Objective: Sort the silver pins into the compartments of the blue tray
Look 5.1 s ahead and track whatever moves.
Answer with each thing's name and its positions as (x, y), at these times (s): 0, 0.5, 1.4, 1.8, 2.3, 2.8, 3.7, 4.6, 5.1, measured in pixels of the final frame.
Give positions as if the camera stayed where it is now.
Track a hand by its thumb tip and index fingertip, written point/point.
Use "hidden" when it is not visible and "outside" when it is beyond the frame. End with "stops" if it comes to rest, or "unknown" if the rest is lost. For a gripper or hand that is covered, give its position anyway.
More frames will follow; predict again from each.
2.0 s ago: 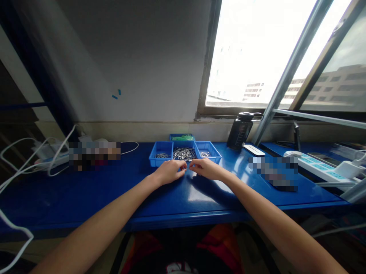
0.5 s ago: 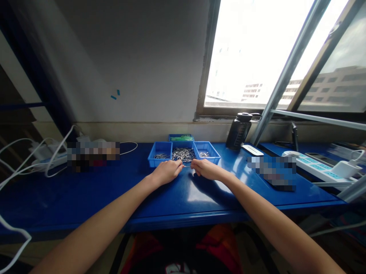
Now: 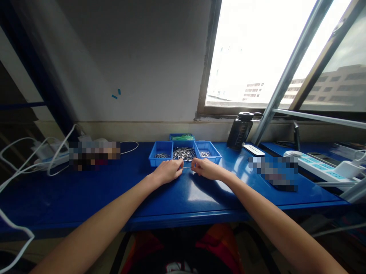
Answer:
silver pin: (187, 167) (188, 165) (187, 166) (188, 164) (200, 153) hidden hidden hidden hidden
left hand: (183, 170)/(182, 169) (184, 166)/(181, 167) (183, 168)/(182, 167) (184, 164)/(180, 168) (181, 167)/(181, 161) (181, 168)/(179, 163) (181, 168)/(180, 160) (181, 169)/(179, 166) (182, 168)/(182, 164)
right hand: (192, 169)/(193, 170) (193, 165)/(194, 171) (193, 166)/(193, 168) (193, 165)/(194, 172) (200, 153)/(200, 154) (197, 157)/(196, 158) (189, 164)/(190, 162) (190, 163)/(192, 165) (192, 161)/(193, 163)

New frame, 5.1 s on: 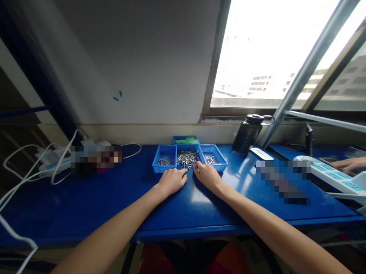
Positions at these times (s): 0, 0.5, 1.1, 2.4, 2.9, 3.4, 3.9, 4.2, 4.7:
right hand: (197, 167)/(198, 169) (199, 169)/(198, 169) (198, 174)/(196, 176) (195, 176)/(194, 174) (197, 174)/(196, 176) stops

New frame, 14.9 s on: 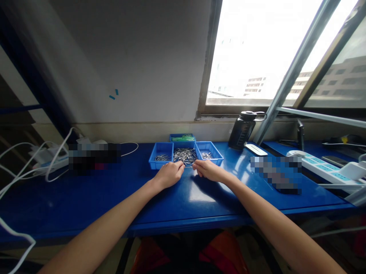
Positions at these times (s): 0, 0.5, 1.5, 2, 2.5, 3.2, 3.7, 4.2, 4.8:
left hand: (185, 166)/(183, 171) (185, 166)/(183, 169) (185, 167)/(184, 168) (185, 167)/(182, 172) (185, 168)/(183, 171) (185, 169)/(183, 170) (186, 169)/(185, 170) (186, 170)/(186, 170) (185, 174)/(183, 175)
right hand: (194, 165)/(197, 173) (193, 168)/(194, 171) (194, 168)/(193, 170) (193, 166)/(196, 172) (196, 166)/(195, 171) (196, 165)/(194, 170) (194, 171)/(193, 173) (193, 172)/(192, 173) (192, 169)/(190, 169)

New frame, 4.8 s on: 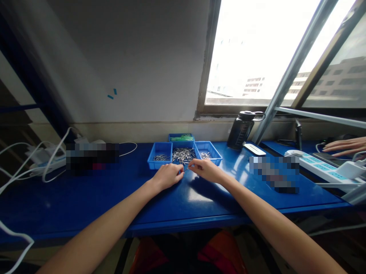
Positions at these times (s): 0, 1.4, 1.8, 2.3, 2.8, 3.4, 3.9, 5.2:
silver pin: (187, 166) (197, 156) (203, 154) hidden hidden hidden hidden hidden
right hand: (191, 169)/(189, 169) (198, 158)/(197, 159) (205, 154)/(205, 154) (206, 154)/(207, 152) (192, 171)/(187, 164) (192, 168)/(185, 167) (193, 168)/(189, 167) (190, 170)/(186, 167)

